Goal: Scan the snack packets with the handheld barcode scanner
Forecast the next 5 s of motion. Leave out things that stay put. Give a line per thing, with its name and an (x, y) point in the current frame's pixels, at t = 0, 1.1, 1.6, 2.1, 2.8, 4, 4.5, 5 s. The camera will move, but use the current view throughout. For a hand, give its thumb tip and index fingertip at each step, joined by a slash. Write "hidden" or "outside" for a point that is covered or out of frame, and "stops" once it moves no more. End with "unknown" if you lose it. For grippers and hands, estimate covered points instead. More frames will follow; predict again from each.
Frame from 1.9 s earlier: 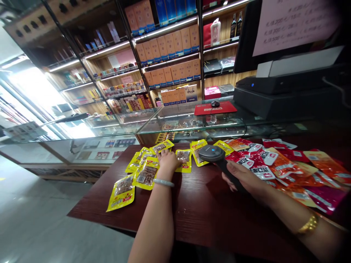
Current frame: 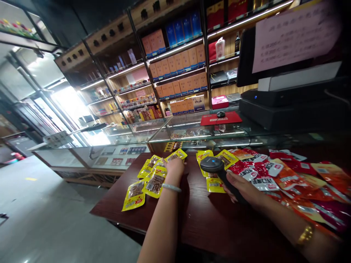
yellow snack packet: (177, 156) (194, 150) (206, 174) (203, 178) stops
yellow snack packet: (174, 161) (174, 161) (174, 161) (181, 157) (193, 151) (204, 155) stops
yellow snack packet: (156, 182) (156, 182) (156, 182) (156, 182) (156, 182) (158, 180) (174, 169) (190, 159)
left hand: (185, 162)/(179, 160) (191, 148)/(190, 149) (198, 149)/(197, 151) unknown

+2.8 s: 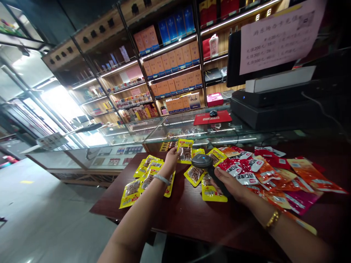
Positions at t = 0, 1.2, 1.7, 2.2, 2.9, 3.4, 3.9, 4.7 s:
black handheld barcode scanner: (205, 163) (204, 166) (201, 170) (202, 169) (204, 167) (202, 168) (205, 166) (202, 169)
yellow snack packet: (185, 151) (194, 155) stops
yellow snack packet: (148, 180) (152, 180) (167, 169) (181, 160) (206, 159) stops
yellow snack packet: (169, 183) (169, 183) (169, 183) (169, 183) (172, 180) (178, 173) (197, 173) (227, 172)
left hand: (183, 151)/(182, 149) (157, 182)/(146, 179) unknown
right hand: (214, 169)/(214, 178) (212, 173)/(213, 184) (210, 176)/(209, 184) (211, 174)/(210, 183) (212, 173)/(213, 186) (211, 174)/(213, 186) (215, 172)/(209, 180) (211, 176)/(212, 186)

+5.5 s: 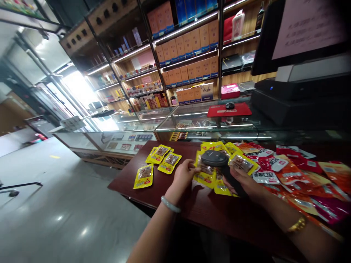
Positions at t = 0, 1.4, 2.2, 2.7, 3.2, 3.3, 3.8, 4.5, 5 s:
black handheld barcode scanner: (218, 161) (211, 164) (177, 166) (188, 156) (186, 158) (187, 157) (190, 154) stops
yellow snack packet: (206, 172) (190, 176) stops
yellow snack packet: (144, 176) (144, 176) (155, 171) (180, 165) (177, 162) stops
yellow snack packet: (161, 153) (161, 153) (161, 153) (161, 153) (163, 152) (164, 152) (179, 153) (178, 162) (178, 162)
yellow snack packet: hidden hidden hidden hidden hidden (147, 148) (147, 148) (162, 152) (176, 163)
left hand: (195, 168)/(191, 162) (191, 165)/(185, 159) (161, 175)/(153, 174) (178, 160)/(174, 157) (162, 155)/(159, 152) (164, 154)/(163, 154) (176, 154)/(175, 152) (166, 157)/(162, 156) (178, 154)/(176, 154)
right hand: (229, 168)/(226, 178) (222, 170)/(223, 185) (185, 169)/(184, 178) (196, 160)/(196, 172) (193, 162)/(194, 172) (194, 162)/(195, 172) (197, 159)/(198, 170) stops

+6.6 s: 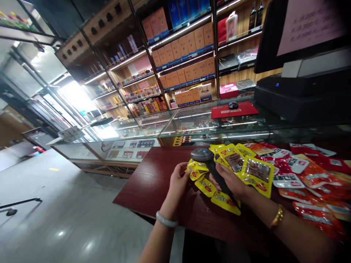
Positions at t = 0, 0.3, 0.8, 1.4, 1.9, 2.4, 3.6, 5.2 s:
black handheld barcode scanner: (206, 157) (205, 158) (216, 152) (218, 135) (225, 148) (216, 157) stops
yellow snack packet: (198, 170) (198, 170) (198, 170) (198, 170) (198, 170) (198, 170) (203, 168) (191, 160)
yellow snack packet: (196, 168) (194, 170) (206, 164) (210, 163) (213, 159) (190, 157) (171, 172) (171, 172)
left hand: (191, 169)/(188, 165) (183, 183)/(181, 181) (195, 168)/(191, 165) (210, 163)/(199, 156) (212, 161)/(203, 150) (185, 157)/(182, 157) (200, 171)/(192, 165) (189, 162)/(184, 162)
right hand: (216, 163)/(216, 174) (216, 164)/(216, 175) (223, 155)/(224, 168) (231, 138)/(222, 155) (235, 154)/(234, 171) (226, 162)/(225, 172) stops

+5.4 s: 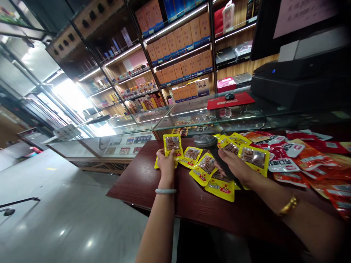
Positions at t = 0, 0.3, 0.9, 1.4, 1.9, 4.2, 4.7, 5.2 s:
yellow snack packet: (220, 186) (220, 186) (220, 186) (220, 186) (220, 186) (220, 186) (222, 181) (191, 154)
yellow snack packet: (205, 169) (205, 169) (205, 169) (205, 169) (185, 153) (175, 151) stops
yellow snack packet: (191, 156) (192, 157) (183, 149) (172, 145) stops
yellow snack packet: (180, 149) (172, 148) (172, 148) hidden hidden hidden hidden hidden
yellow snack packet: hidden hidden hidden hidden (207, 161) (178, 150) (192, 146) (192, 146)

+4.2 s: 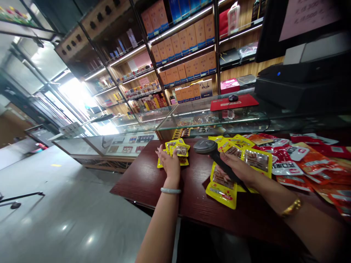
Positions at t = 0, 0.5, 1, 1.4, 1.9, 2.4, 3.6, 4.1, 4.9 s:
black handheld barcode scanner: (208, 149) (213, 145) (211, 146) (215, 140) (227, 131) (227, 132) (225, 134) (228, 130) (226, 134)
yellow snack packet: (222, 186) (225, 181) (194, 154) (187, 157) (177, 166) stops
yellow snack packet: (181, 150) (195, 147) (195, 147) (195, 147) (195, 147) hidden hidden hidden hidden
yellow snack packet: hidden hidden hidden (217, 151) (218, 142) (208, 138) (182, 133) stops
yellow snack packet: hidden hidden hidden hidden hidden hidden (217, 144) (206, 136) (186, 135)
left hand: (173, 149)/(165, 145) (222, 181)/(212, 175) (192, 155)/(187, 154) (188, 149)/(180, 142) (221, 150)/(208, 148) (200, 142)/(199, 144) (203, 148)/(203, 147) (201, 141)/(201, 144) (198, 142)/(194, 141)
right hand: (219, 153)/(216, 163) (223, 148)/(221, 160) (223, 149)/(217, 158) (226, 144)/(223, 155) (237, 135)/(235, 150) (235, 136)/(234, 150) (233, 137)/(234, 152) (237, 134)/(231, 146) (233, 137)/(226, 148)

